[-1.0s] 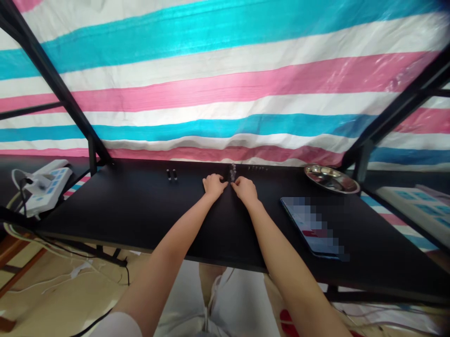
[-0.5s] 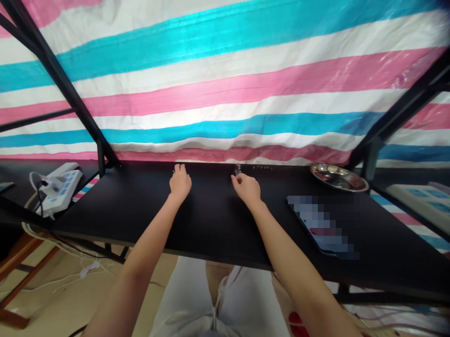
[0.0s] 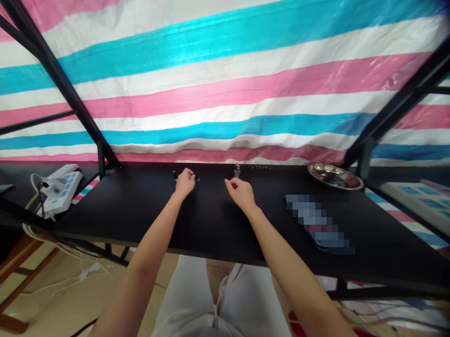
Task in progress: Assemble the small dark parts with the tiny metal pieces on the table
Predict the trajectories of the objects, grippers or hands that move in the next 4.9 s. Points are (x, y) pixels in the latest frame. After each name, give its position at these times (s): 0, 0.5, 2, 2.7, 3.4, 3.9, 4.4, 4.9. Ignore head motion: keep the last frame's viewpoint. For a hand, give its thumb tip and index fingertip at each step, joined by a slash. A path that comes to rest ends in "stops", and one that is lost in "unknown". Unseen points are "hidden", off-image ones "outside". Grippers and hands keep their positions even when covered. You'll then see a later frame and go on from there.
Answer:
small black pen body: (192, 176) (217, 182) (212, 179) (206, 185) (220, 183) (227, 179) stops
small translucent pen cap: (198, 179) (224, 182) (220, 182) (238, 179) stops
left hand: (194, 176)/(194, 175) (222, 185)/(218, 182) (217, 179)/(214, 179) (217, 181)/(211, 183) (227, 185)/(225, 183) (233, 181)/(231, 179) stops
right hand: (226, 180)/(228, 187) (228, 178)/(226, 176) (225, 180)/(222, 181) (239, 183)/(237, 182) (237, 182)/(238, 182) (238, 184)/(240, 183) stops

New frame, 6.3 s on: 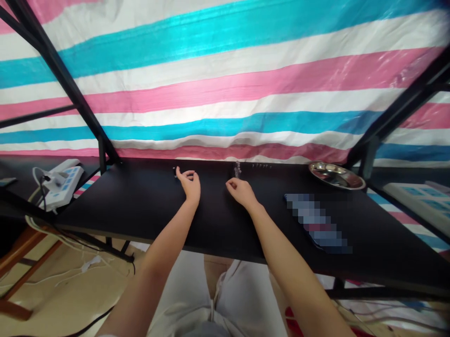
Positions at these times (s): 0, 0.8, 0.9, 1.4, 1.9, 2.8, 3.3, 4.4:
small black pen body: (174, 170) (181, 169) (190, 168) (216, 177) (212, 177) (201, 177) (202, 178) (224, 180)
small translucent pen cap: (176, 176) (200, 177) (203, 177) (221, 178) (224, 177) (217, 184) (240, 177) (239, 182)
left hand: (195, 174)/(178, 166) (187, 167)/(186, 165) (191, 166)/(193, 167) (218, 181)/(219, 178) (215, 177)/(214, 175) (205, 170)/(202, 169) (208, 171)/(205, 171) (232, 180)/(230, 178)
right hand: (228, 184)/(226, 185) (223, 186)/(221, 188) (223, 186)/(221, 187) (224, 176)/(220, 176) (228, 174)/(225, 174) (216, 193)/(217, 192) (238, 181)/(239, 182) (235, 186)/(239, 180)

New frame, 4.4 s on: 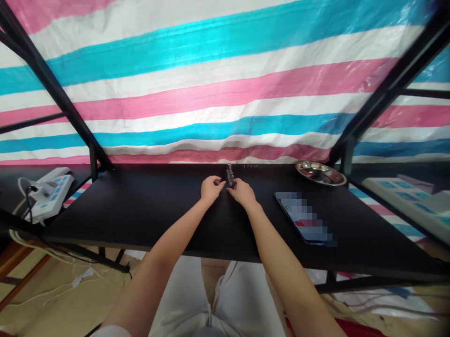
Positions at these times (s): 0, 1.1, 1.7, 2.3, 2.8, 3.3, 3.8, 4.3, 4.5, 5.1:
small black pen body: (217, 183) (216, 185) (214, 182) (212, 180) (213, 179) (213, 178) (216, 179) (217, 182) (214, 179) (180, 171)
small translucent pen cap: (231, 184) (232, 185) (231, 186) (231, 184) (226, 182) (225, 182) (225, 184) (222, 184) (218, 184) hidden
left hand: (224, 182)/(223, 181) (218, 189)/(216, 179) (224, 190)/(226, 177) (215, 182)/(215, 180) (214, 181)/(214, 179) (215, 180)/(215, 178) (217, 182)/(220, 176) (220, 185)/(219, 183) (219, 184)/(217, 184) (185, 175)/(183, 176)
right hand: (228, 189)/(232, 182) (228, 189)/(233, 183) (229, 188)/(232, 184) (229, 186)/(230, 185) (226, 187)/(227, 188) (226, 188)/(226, 189) (225, 188)/(225, 188) (222, 186)/(223, 186) (220, 186)/(220, 186) (219, 185)/(218, 181)

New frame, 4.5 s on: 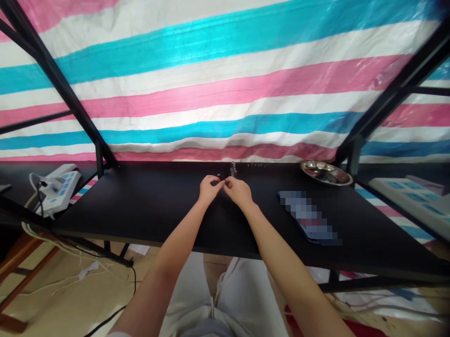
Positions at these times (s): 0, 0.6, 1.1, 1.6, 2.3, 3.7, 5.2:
small black pen body: (218, 177) (184, 169) (167, 173) stops
small translucent pen cap: (223, 182) hidden hidden hidden (169, 178) stops
left hand: (223, 182)/(222, 182) (189, 173)/(187, 174) (170, 178)/(169, 178) (172, 175)/(164, 171) (225, 182)/(229, 176) (212, 181)/(211, 181) (217, 184)/(218, 181)
right hand: (224, 184)/(224, 184) (223, 183)/(222, 179) (226, 180)/(224, 178) (240, 182)/(240, 177) (236, 183)/(237, 180) (227, 185)/(228, 186) (223, 185)/(223, 187)

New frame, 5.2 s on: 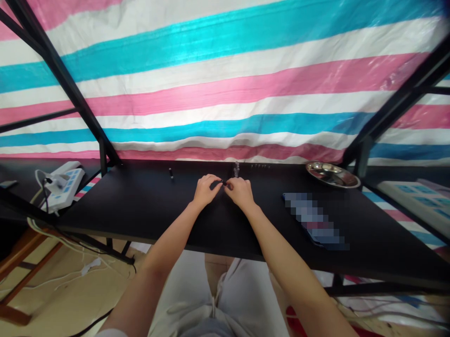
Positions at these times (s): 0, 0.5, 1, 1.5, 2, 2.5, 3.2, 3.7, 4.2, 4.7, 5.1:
small black pen body: (219, 182) (219, 179) (205, 173) (175, 171) stops
small black pen body: hidden hidden hidden hidden hidden hidden hidden (227, 172) (208, 177) stops
small translucent pen cap: (225, 184) (221, 184) hidden hidden hidden hidden (177, 177) stops
left hand: (221, 184)/(221, 181) (220, 184)/(220, 184) (210, 178)/(208, 179) (178, 174)/(176, 175) (177, 176)/(176, 176) (177, 176)/(175, 177) (221, 184)/(226, 171) (227, 177)/(229, 174) (212, 179)/(212, 178) (207, 177)/(206, 176) (209, 176)/(207, 176)
right hand: (226, 185)/(227, 187) (222, 185)/(223, 189) (219, 186)/(218, 186) (217, 190)/(215, 192) (217, 190)/(215, 192) (218, 190)/(215, 192) (231, 185)/(235, 179) (231, 185)/(235, 177) (229, 183)/(233, 176) (226, 187)/(227, 182) (230, 180)/(227, 178)

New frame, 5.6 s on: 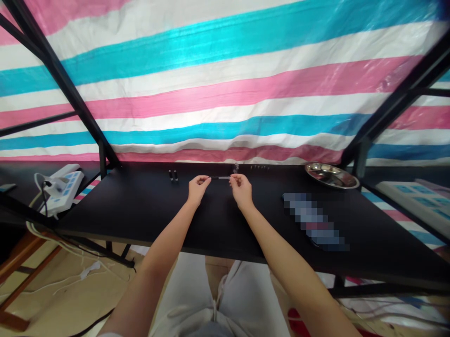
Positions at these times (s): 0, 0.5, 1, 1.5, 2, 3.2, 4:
small black pen body: (210, 178) (211, 177) (214, 180) (214, 181) (212, 180) (181, 174) (181, 173)
small translucent pen cap: (224, 178) (225, 177) (222, 181) (220, 183) (217, 185) hidden hidden
left hand: (211, 178)/(209, 178) (210, 178)/(210, 177) (217, 181)/(215, 180) (220, 185)/(219, 182) (220, 185)/(216, 187) (182, 179)/(181, 179) (196, 181)/(196, 183)
right hand: (231, 176)/(231, 176) (232, 176)/(232, 176) (225, 179)/(227, 179) (221, 183)/(223, 183) (219, 186)/(220, 186) (220, 184)/(222, 184) (237, 177)/(241, 178)

